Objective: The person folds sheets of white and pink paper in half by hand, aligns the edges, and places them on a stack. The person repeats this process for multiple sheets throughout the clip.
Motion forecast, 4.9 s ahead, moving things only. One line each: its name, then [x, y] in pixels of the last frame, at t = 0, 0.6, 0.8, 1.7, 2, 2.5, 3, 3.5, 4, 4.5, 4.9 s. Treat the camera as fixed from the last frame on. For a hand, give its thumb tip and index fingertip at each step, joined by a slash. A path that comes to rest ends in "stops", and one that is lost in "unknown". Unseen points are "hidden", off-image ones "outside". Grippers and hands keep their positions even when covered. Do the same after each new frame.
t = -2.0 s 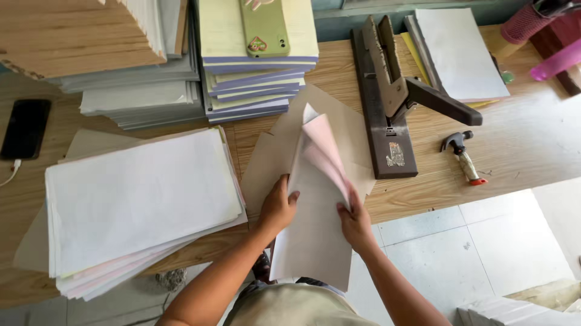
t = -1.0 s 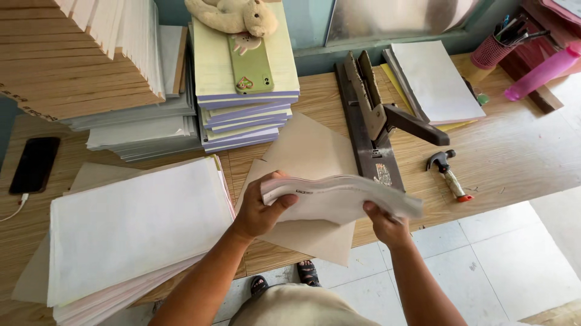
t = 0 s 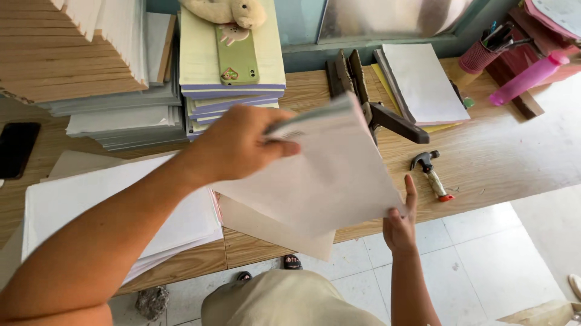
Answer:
bundle of white and pink paper sheets: [316, 174] [312, 188] [314, 185] [326, 191] [353, 158] [337, 173] [343, 170] [330, 168] [327, 166] [320, 176] [326, 168]
left hand: [297, 153]/[295, 142] [258, 180]/[252, 172] [255, 180]/[248, 174] [328, 180]/[328, 170] [303, 161]/[298, 157] [290, 152]/[282, 130] [309, 152]/[289, 121] [302, 149]/[293, 137] [289, 149]/[286, 145] [297, 171]/[288, 159] [292, 160]/[282, 159]
right hand: [382, 209]/[403, 176] [365, 195]/[365, 187] [367, 199]/[367, 191] [383, 203]/[398, 183] [373, 184]/[367, 176] [376, 171]/[380, 156] [371, 171]/[393, 139] [375, 162]/[374, 157] [389, 154]/[366, 150] [352, 174]/[353, 157] [348, 177]/[343, 176]

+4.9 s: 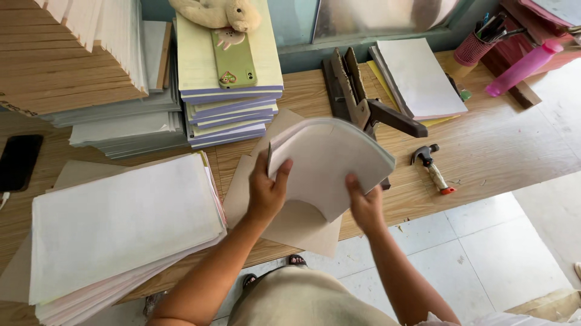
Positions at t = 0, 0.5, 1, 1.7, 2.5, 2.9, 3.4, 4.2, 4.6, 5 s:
bundle of white and pink paper sheets: [325, 167] [326, 172] [311, 201] [300, 218] [285, 220] [284, 222] [315, 187] [323, 209] [319, 209] [318, 211]
left hand: [290, 160]/[281, 160] [299, 171]/[287, 170] [286, 202]/[280, 185] [285, 201]/[279, 184] [278, 210]/[273, 194] [277, 221]/[275, 203] [284, 208]/[278, 186] [294, 202]/[286, 186] [292, 207]/[286, 188] [292, 208]/[285, 191]
right hand: [347, 174]/[342, 173] [347, 168]/[346, 178] [324, 196]/[330, 184] [321, 212]/[324, 191] [299, 247]/[297, 208] [294, 253]/[297, 212] [335, 212]/[345, 193] [361, 208]/[356, 201] [356, 208]/[352, 201] [353, 208]/[355, 193]

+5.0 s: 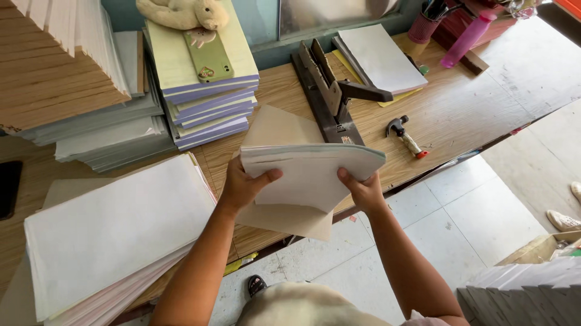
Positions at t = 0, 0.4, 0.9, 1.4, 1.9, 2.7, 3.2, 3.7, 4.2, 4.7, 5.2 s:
bundle of white and pink paper sheets: [309, 176] [298, 177] [300, 186] [328, 176] [311, 190] [332, 186] [312, 181] [308, 186] [309, 187] [308, 180] [305, 180]
left hand: [285, 177]/[276, 162] [283, 177]/[276, 162] [285, 181]/[277, 168] [266, 200]/[259, 190] [264, 191]/[256, 186] [277, 215]/[278, 200] [246, 200]/[244, 197] [240, 200]/[240, 199] [244, 200]/[245, 197] [258, 209]/[258, 194] [247, 194]/[244, 186]
right hand: [339, 169]/[339, 156] [322, 160]/[348, 119] [297, 173]/[285, 140] [399, 153]/[398, 148] [370, 178]/[365, 181] [362, 183]/[360, 188] [360, 183]/[358, 187] [366, 185]/[360, 188] [368, 179]/[361, 184] [348, 191]/[341, 195] [354, 180]/[350, 184]

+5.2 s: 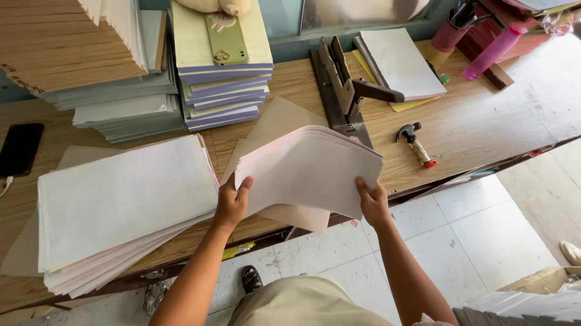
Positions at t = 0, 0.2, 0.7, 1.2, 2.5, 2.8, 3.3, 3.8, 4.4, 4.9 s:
bundle of white and pink paper sheets: [309, 172] [306, 178] [310, 189] [312, 173] [305, 182] [316, 183] [348, 149] [323, 158] [323, 166] [319, 166]
left hand: [250, 178]/[248, 171] [246, 180]/[238, 163] [254, 187]/[255, 175] [259, 177]/[256, 164] [254, 177]/[250, 163] [308, 178]/[308, 168] [309, 156]/[299, 153] [287, 155]/[276, 153] [290, 155]/[284, 151] [291, 156]/[285, 145]
right hand: [358, 178]/[353, 181] [360, 177]/[356, 177] [365, 182]/[359, 186] [364, 177]/[363, 178] [361, 180]/[367, 172] [359, 180]/[366, 173] [373, 160]/[373, 151] [353, 158]/[352, 153] [362, 157]/[359, 149] [355, 159]/[373, 136]

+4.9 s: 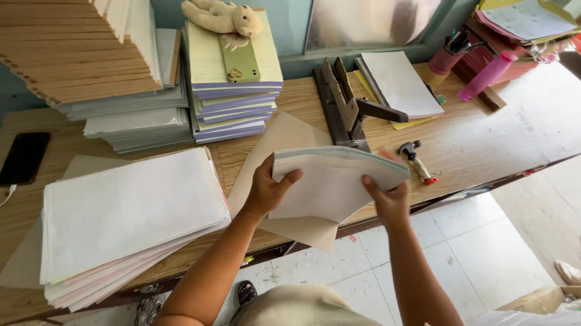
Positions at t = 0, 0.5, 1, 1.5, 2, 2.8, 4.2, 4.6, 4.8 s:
bundle of white and pink paper sheets: [329, 183] [318, 181] [310, 186] [321, 185] [315, 188] [329, 195] [327, 200] [326, 200] [325, 195]
left hand: [302, 172]/[296, 162] [302, 176]/[301, 168] [300, 175]/[298, 172] [299, 175]/[297, 169] [298, 178]/[297, 168] [278, 200]/[269, 196] [271, 204]/[262, 195] [267, 202]/[259, 194] [268, 199]/[263, 192]
right hand: [364, 177]/[380, 154] [300, 173]/[293, 132] [274, 179]/[270, 125] [341, 172]/[360, 119] [321, 177]/[313, 118] [388, 191]/[386, 192] [389, 189]/[385, 190] [392, 186]/[388, 181] [385, 186]/[380, 183]

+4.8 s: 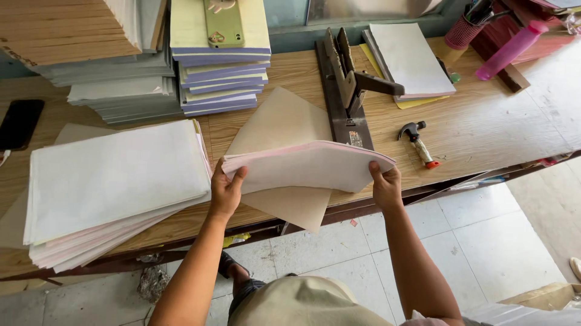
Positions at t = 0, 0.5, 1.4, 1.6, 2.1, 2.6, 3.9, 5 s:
bundle of white and pink paper sheets: [307, 168] [308, 178] [303, 175] [302, 186] [305, 201] [308, 209] [277, 182] [301, 155]
left hand: [246, 170]/[241, 162] [257, 173]/[251, 167] [260, 170]/[244, 155] [263, 188]/[249, 179] [270, 209]/[262, 195] [267, 218]/[267, 221] [225, 147]/[217, 117] [258, 135]/[250, 129]
right hand: [372, 162]/[368, 159] [367, 170]/[387, 144] [350, 170]/[347, 163] [357, 177]/[353, 171] [359, 185]/[357, 182] [360, 189]/[356, 185] [336, 186]/[336, 176] [349, 178]/[353, 177]

